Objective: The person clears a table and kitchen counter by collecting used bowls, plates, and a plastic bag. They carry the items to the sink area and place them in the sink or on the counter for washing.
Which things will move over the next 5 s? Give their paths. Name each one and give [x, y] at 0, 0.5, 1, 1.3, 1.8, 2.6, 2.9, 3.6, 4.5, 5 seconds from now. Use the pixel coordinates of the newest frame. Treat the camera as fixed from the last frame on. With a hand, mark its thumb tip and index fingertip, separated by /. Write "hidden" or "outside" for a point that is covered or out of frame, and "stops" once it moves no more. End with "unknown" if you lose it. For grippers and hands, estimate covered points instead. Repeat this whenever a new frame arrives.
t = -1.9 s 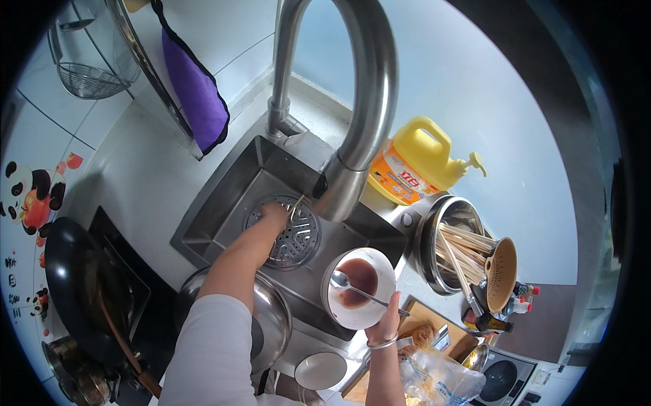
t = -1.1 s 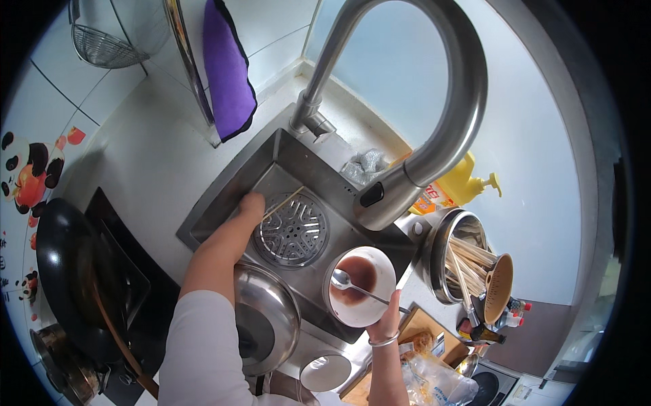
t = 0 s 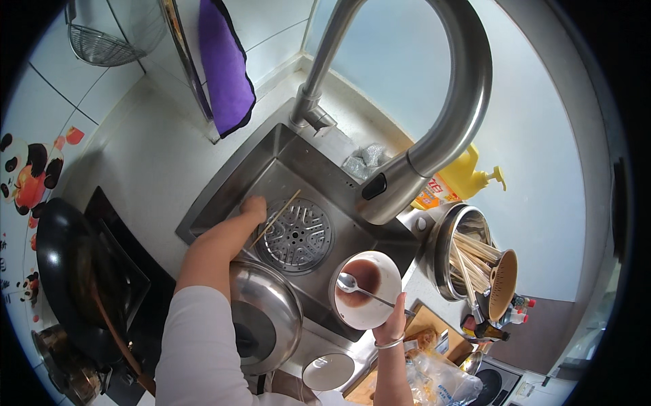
perforated metal steamer plate: [295, 235] [299, 226] [308, 222] [307, 210] [248, 189] [202, 192] [202, 195] [197, 201] stops
single wooden chopstick: [276, 217] [284, 209] [284, 201] [277, 193] [209, 181] [171, 200] [171, 200] [166, 194] stops
stacked white bowls: [366, 290] [369, 292] [386, 295] [392, 296] [393, 284] [355, 259] [338, 259] [322, 256] [321, 252] [329, 252]
metal spoon: [365, 292] [367, 295] [387, 298] [392, 299] [392, 288] [354, 262] [341, 257] [327, 245] [333, 247] [337, 248]
left hand: [260, 207]/[259, 207] [269, 206]/[272, 203] [268, 201]/[274, 201] [257, 195]/[266, 192] [192, 190]/[200, 182] [153, 211]/[157, 212] [161, 203]/[150, 202] [186, 208]/[172, 184] [182, 218]/[171, 195] [196, 219]/[185, 194]
right hand: [405, 294]/[386, 282] [406, 293]/[388, 282] [423, 298]/[405, 285] [428, 298]/[410, 283] [429, 287]/[410, 272] [392, 255]/[373, 247] [370, 245]/[357, 244] [339, 229]/[335, 249] [332, 227]/[337, 244] [356, 241]/[355, 233]

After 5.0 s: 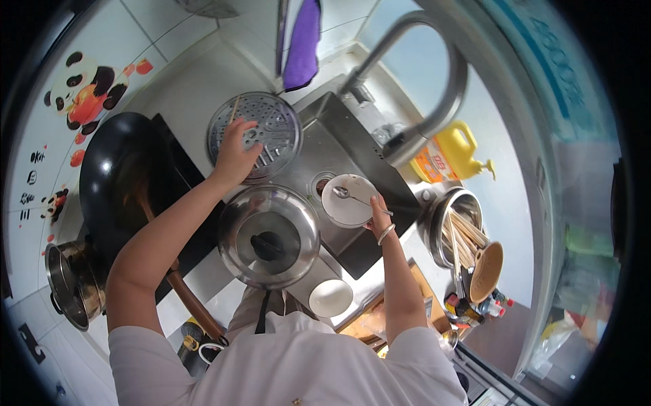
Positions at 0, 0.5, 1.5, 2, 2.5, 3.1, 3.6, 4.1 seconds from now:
stacked white bowls: [349, 201] [398, 257] [399, 254] [433, 293] [437, 281] [448, 291] stops
metal spoon: [356, 199] [397, 259] [400, 257] [432, 297] [435, 285] [451, 287] stops
left hand: [260, 146]/[254, 125] [335, 186]/[336, 167] [329, 278]/[334, 267] [340, 268]/[346, 258] [353, 270]/[359, 261] [336, 198]/[331, 195] [328, 195]/[322, 184] [331, 193]/[325, 186]
right hand: [373, 196]/[372, 192] [418, 273]/[415, 260] [418, 266]/[415, 258] [440, 305]/[437, 297] [443, 294]/[436, 292] [442, 322]/[436, 314] [411, 332]/[409, 320] [400, 282]/[399, 269]

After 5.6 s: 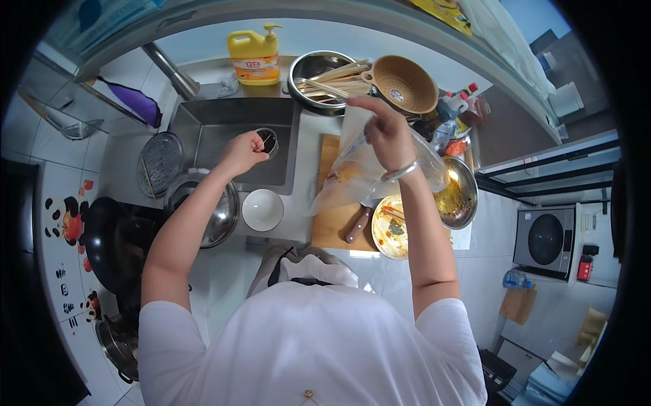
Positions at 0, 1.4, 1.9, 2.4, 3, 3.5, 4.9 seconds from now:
metal sink strainer basket: [264, 142] [240, 141] [229, 136] [223, 101] [274, 145] [241, 160] [233, 139]
clear plastic bag with food scraps: [364, 162] [307, 135] [274, 159] [274, 162] [258, 180] [245, 194] [288, 151]
left hand: [266, 158]/[258, 151] [247, 158]/[240, 150] [233, 151]/[228, 143] [211, 118]/[216, 107] [269, 123]/[269, 131] [230, 143]/[238, 145] [239, 160]/[241, 135]
right hand: [375, 128]/[356, 104] [320, 160]/[290, 153] [305, 169]/[300, 146] [327, 158]/[326, 140] [331, 161]/[330, 139] [280, 204]/[290, 180] [350, 134]/[353, 130]

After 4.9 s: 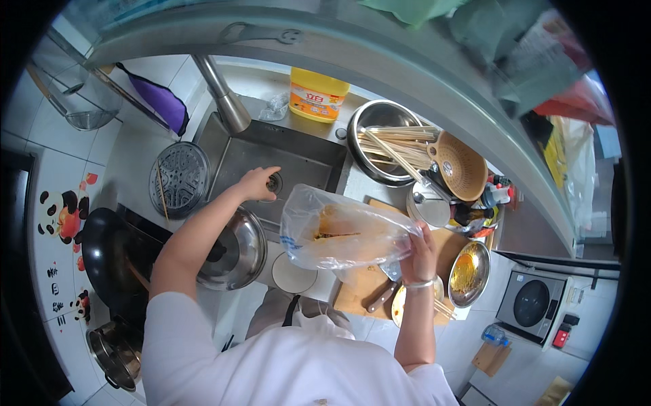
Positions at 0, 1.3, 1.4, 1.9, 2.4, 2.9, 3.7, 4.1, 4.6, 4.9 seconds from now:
clear plastic bag with food scraps: [344, 231] [435, 318] [438, 329] [427, 401] outside [289, 397] outside hidden hidden hidden
left hand: [273, 202]/[278, 172] [442, 318]/[465, 302] [447, 328]/[469, 315] [436, 396]/[434, 396] outside [315, 398]/[324, 390] outside [467, 390]/[456, 396] [517, 326]/[513, 333] [533, 288]/[531, 291]
right hand: [411, 229]/[415, 226] [403, 305]/[419, 290] [411, 311]/[426, 297] [414, 401]/[413, 398] outside [288, 392]/[286, 395] outside outside [500, 374]/[505, 363] [537, 318]/[537, 308]

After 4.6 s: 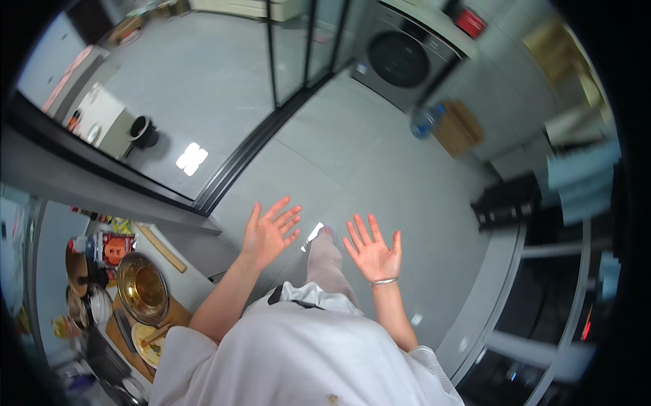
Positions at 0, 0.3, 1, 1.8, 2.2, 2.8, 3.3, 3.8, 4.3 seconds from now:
pale yellow bowl: hidden hidden [75, 135] [75, 135] [75, 135] [75, 135] [76, 139] [75, 135] [70, 106]
left hand: [256, 201]/[288, 199] [203, 152]/[226, 142] [141, 83]/[152, 78] [105, 66]/[111, 63] [96, 72]/[100, 69] [82, 115]/[87, 119] [79, 132]/[86, 137] [79, 135]/[80, 142] [77, 103]/[77, 111]
right hand: [399, 229]/[371, 215] [321, 101]/[292, 107] [214, 33]/[201, 40] [137, 30]/[137, 31] [115, 44]/[115, 45] [82, 102]/[84, 105] [80, 137]/[79, 137] [79, 132]/[76, 137] [75, 105]/[71, 112]

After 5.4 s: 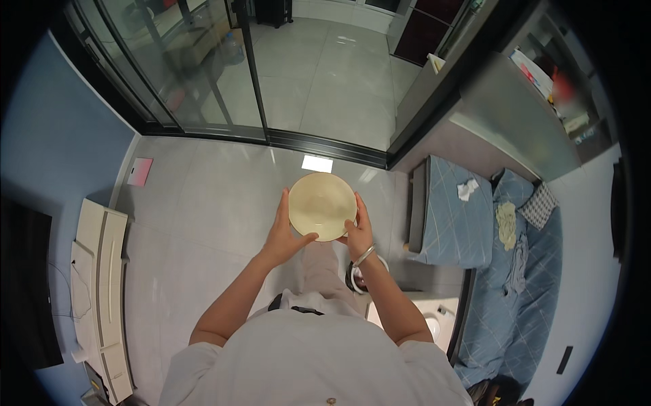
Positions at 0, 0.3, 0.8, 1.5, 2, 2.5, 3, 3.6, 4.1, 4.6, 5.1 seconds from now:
pale yellow bowl: [322, 207] [339, 112] [351, 31] [388, 4] [428, 14] [475, 54] [502, 101] stops
left hand: [312, 233]/[285, 190] [334, 149]/[323, 97] [345, 51]/[345, 24] [380, 11]/outside [417, 15]/[430, 12] [464, 49]/[480, 54] [495, 93]/[509, 102] [499, 87]/[512, 94] [457, 48]/[461, 48] [411, 27]/[409, 24] [380, 39]/[377, 34]
right hand: [346, 222]/[356, 194] [358, 132]/[360, 109] [355, 46]/[368, 36] [387, 16]/[401, 13] [421, 18]/[437, 26] [469, 60]/[478, 66] [490, 104]/[496, 111] [496, 90]/[497, 96] [456, 46]/[451, 46] [404, 26]/[396, 21] [367, 33]/[355, 29]

